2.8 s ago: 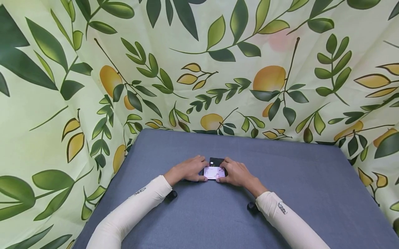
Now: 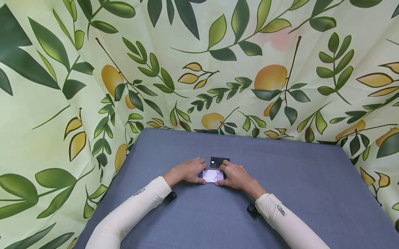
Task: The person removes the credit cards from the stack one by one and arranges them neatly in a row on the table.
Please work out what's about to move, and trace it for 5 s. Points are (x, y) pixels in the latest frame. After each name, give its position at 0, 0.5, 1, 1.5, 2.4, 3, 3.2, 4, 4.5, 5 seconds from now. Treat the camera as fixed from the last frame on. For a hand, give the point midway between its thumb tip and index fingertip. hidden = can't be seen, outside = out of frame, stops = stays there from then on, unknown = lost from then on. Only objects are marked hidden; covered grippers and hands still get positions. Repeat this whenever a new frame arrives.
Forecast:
left hand: (208, 178) (208, 179) (208, 179) (208, 178) (208, 178) (208, 179) (209, 178) (210, 171) (212, 167) (215, 164)
right hand: (218, 179) (219, 179) (219, 180) (218, 179) (218, 180) (218, 180) (219, 180) (224, 172) (227, 168) (228, 165)

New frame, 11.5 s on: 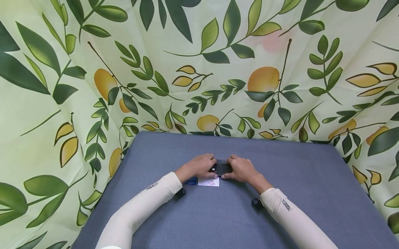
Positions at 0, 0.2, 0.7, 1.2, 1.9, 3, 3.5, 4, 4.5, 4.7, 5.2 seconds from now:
black chip card: (222, 169) (222, 170) (223, 171) (224, 172) (225, 174) (226, 176) (227, 177) (228, 178) stops
left hand: (218, 172) (218, 172) (218, 173) (220, 173) (221, 175) (222, 177) (223, 178) (224, 179) stops
right hand: (227, 173) (227, 173) (228, 174) (229, 175) (229, 177) (232, 179) (232, 180) (234, 181) stops

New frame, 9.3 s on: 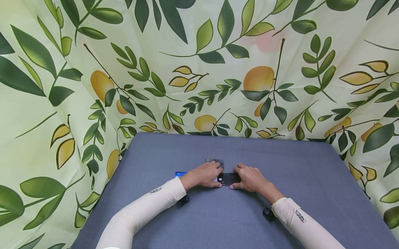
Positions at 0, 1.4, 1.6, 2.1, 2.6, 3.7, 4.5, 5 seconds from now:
left hand: (224, 181) (216, 171) (214, 168) (212, 166) stops
right hand: (234, 183) (232, 177) (230, 174) (224, 168) stops

